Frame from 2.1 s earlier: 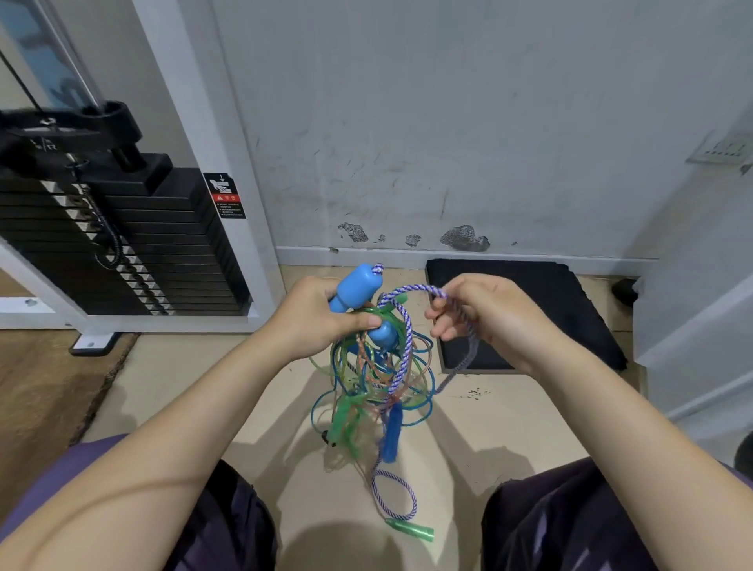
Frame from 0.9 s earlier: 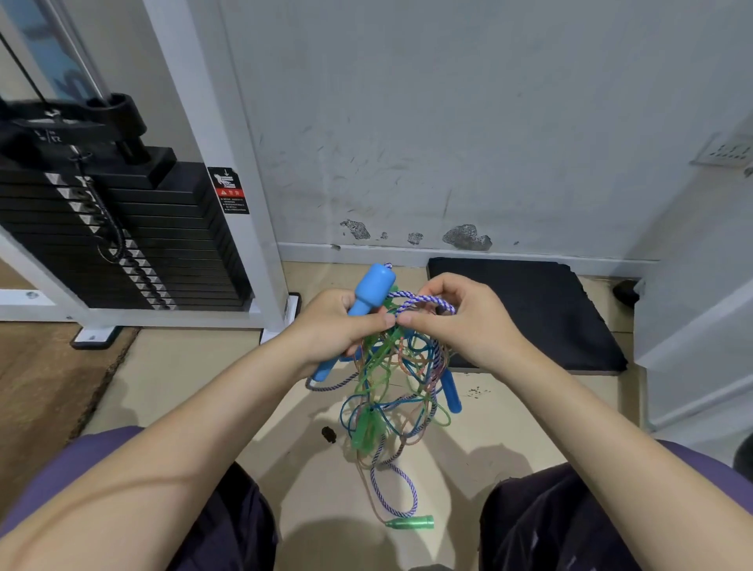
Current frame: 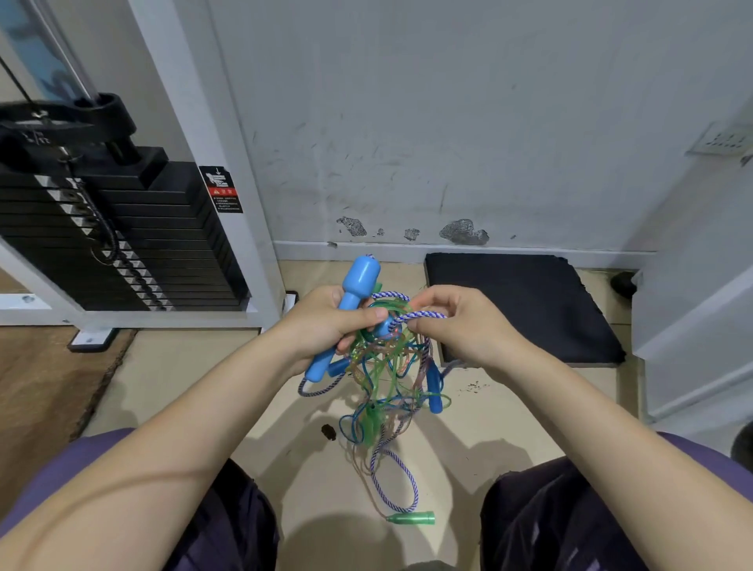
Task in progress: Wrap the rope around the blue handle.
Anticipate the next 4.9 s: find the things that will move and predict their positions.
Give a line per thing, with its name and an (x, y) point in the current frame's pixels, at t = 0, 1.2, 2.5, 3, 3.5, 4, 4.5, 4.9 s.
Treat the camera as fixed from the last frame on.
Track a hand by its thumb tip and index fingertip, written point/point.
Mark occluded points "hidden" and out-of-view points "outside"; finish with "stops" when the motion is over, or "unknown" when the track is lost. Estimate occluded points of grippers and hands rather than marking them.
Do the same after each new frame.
purple striped jump rope with light blue handles: (362, 312) (356, 317) (382, 321) (389, 328) (400, 331) (346, 233) (390, 320) (408, 338)
tangled bunch of green and blue jump ropes: (381, 372) (380, 380) (350, 398) stops
left hand: (386, 312)/(365, 322) (373, 300)/(357, 315) (413, 333)/(408, 331) (415, 339)/(415, 340) (412, 350)/(408, 351) (356, 258)/(361, 267) (390, 346)/(373, 341) (406, 366)/(374, 350)
right hand: (407, 325)/(404, 311) (400, 330)/(404, 309) (412, 285)/(413, 292) (403, 298)/(397, 272) (419, 272)/(413, 283) (438, 281)/(439, 285) (398, 324)/(397, 314) (407, 313)/(430, 304)

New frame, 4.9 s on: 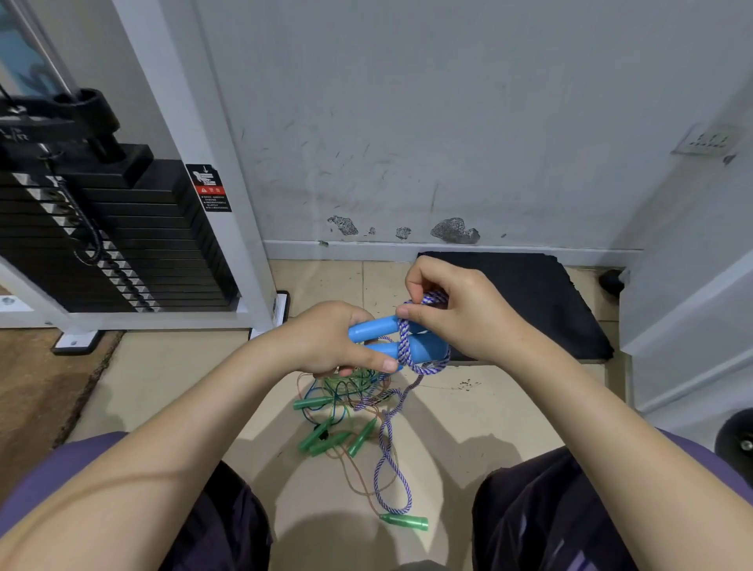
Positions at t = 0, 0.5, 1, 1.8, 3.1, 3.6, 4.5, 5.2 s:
purple striped jump rope with light blue handles: (400, 338) (405, 317) (391, 279) (390, 277) (401, 350) (387, 310) (325, 234) (398, 342)
left hand: (398, 366)/(365, 350) (404, 346)/(374, 345) (399, 313)/(380, 316) (396, 307)/(384, 320) (395, 372)/(369, 374) (388, 329)/(374, 344) (332, 248)/(331, 273) (398, 363)/(366, 370)
right hand: (399, 313)/(421, 304) (398, 293)/(399, 289) (409, 280)/(387, 265) (391, 285)/(400, 315) (393, 307)/(423, 284) (390, 296)/(380, 300) (406, 293)/(406, 315) (393, 306)/(412, 316)

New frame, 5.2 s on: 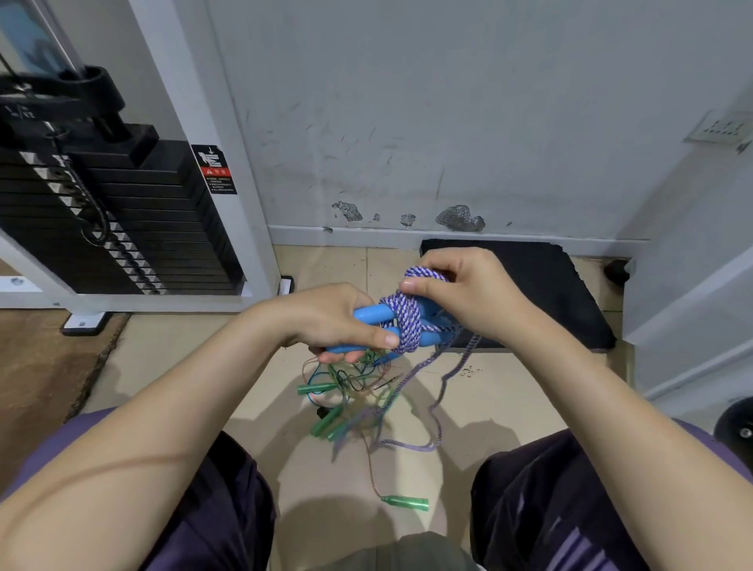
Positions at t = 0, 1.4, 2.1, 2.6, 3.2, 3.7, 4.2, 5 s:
purple striped jump rope with light blue handles: (402, 323) (339, 220) (402, 323) (398, 294) (371, 221) (338, 219) (410, 311) (393, 297)
left hand: (403, 343)/(371, 349) (348, 242)/(341, 258) (387, 353)/(370, 347) (390, 325)/(372, 328) (373, 243)/(373, 264) (344, 238)/(338, 259) (404, 336)/(383, 341) (403, 312)/(367, 328)
right hand: (399, 287)/(417, 297) (394, 292)/(408, 306) (400, 281)/(425, 275) (410, 260)/(407, 266) (387, 281)/(383, 314) (394, 276)/(426, 300) (406, 269)/(424, 289) (397, 291)/(399, 290)

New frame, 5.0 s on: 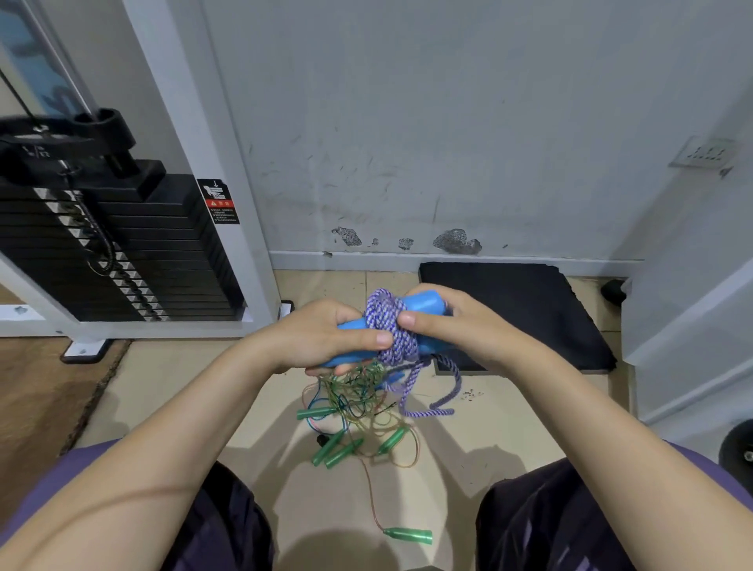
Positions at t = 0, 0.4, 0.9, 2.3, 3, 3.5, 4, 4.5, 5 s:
purple striped jump rope with light blue handles: (391, 326) (378, 276) (308, 242) (408, 353) (391, 315) (389, 325) (349, 272) (359, 276) (380, 291)
left hand: (400, 341)/(365, 357) (370, 274)/(371, 316) (323, 251)/(315, 275) (420, 366)/(374, 372) (403, 349)/(372, 349) (410, 350)/(390, 361) (367, 271)/(348, 313) (377, 286)/(362, 318) (410, 315)/(392, 321)
right hand: (394, 320)/(396, 319) (385, 335)/(383, 302) (400, 309)/(422, 336) (406, 297)/(431, 285) (401, 299)/(399, 304) (397, 297)/(400, 313) (411, 299)/(413, 296) (400, 305)/(404, 319) (401, 269)/(422, 320)

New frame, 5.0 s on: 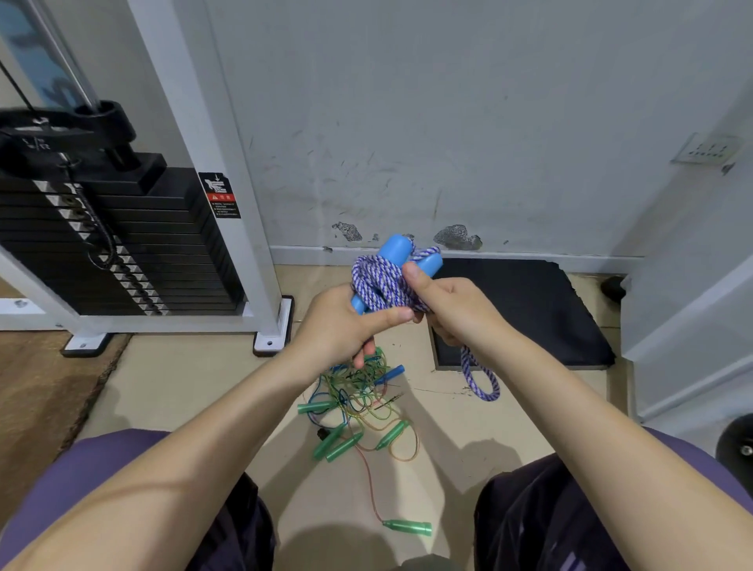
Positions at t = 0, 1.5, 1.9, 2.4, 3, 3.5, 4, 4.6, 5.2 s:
purple striped jump rope with light blue handles: (382, 284) (355, 272) (400, 338) (389, 361) (366, 342) (375, 343) (361, 315) (365, 310) (366, 311)
left hand: (412, 308)/(394, 314) (379, 279)/(355, 304) (419, 352)/(367, 373) (423, 358)/(414, 358) (398, 342)/(376, 334) (404, 343)/(384, 331) (399, 310)/(373, 297) (395, 292)/(379, 288) (396, 297)/(378, 288)
right hand: (403, 262)/(424, 313) (401, 296)/(424, 314) (400, 311)/(418, 318) (380, 319)/(396, 329) (431, 291)/(434, 292) (457, 240)/(448, 255) (431, 262)/(431, 253) (399, 299)/(414, 289) (397, 300)/(406, 286)

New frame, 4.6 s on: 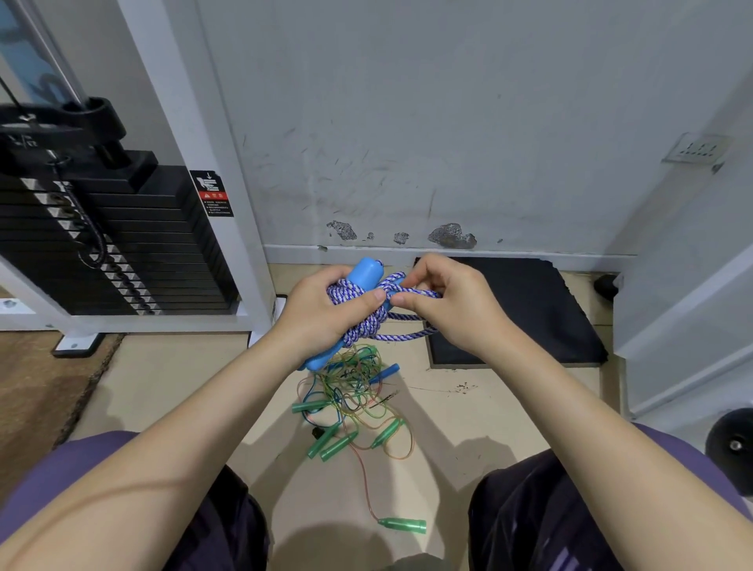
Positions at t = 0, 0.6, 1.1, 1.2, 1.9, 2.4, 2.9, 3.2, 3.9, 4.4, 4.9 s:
purple striped jump rope with light blue handles: (358, 308) (359, 309) (361, 312) (362, 311) (360, 311) (365, 313) (356, 312) (363, 321) (361, 328) (357, 309) (348, 313)
left hand: (388, 290)/(372, 287) (389, 296)/(371, 287) (382, 288)/(378, 286) (381, 285)/(378, 287) (386, 285)/(373, 287) (388, 285)/(382, 294) (385, 293)/(372, 288) (395, 307)/(376, 300) (387, 309)/(374, 307) (373, 283)/(363, 284) (382, 302)/(365, 283)
right hand: (392, 297)/(407, 287) (390, 299)/(398, 284) (397, 288)/(408, 284) (396, 284)/(407, 282) (392, 298)/(401, 284) (393, 285)/(412, 282) (398, 284)/(401, 287) (398, 299)/(396, 295) (443, 252)/(442, 247) (387, 299)/(384, 307) (399, 316)/(380, 319)

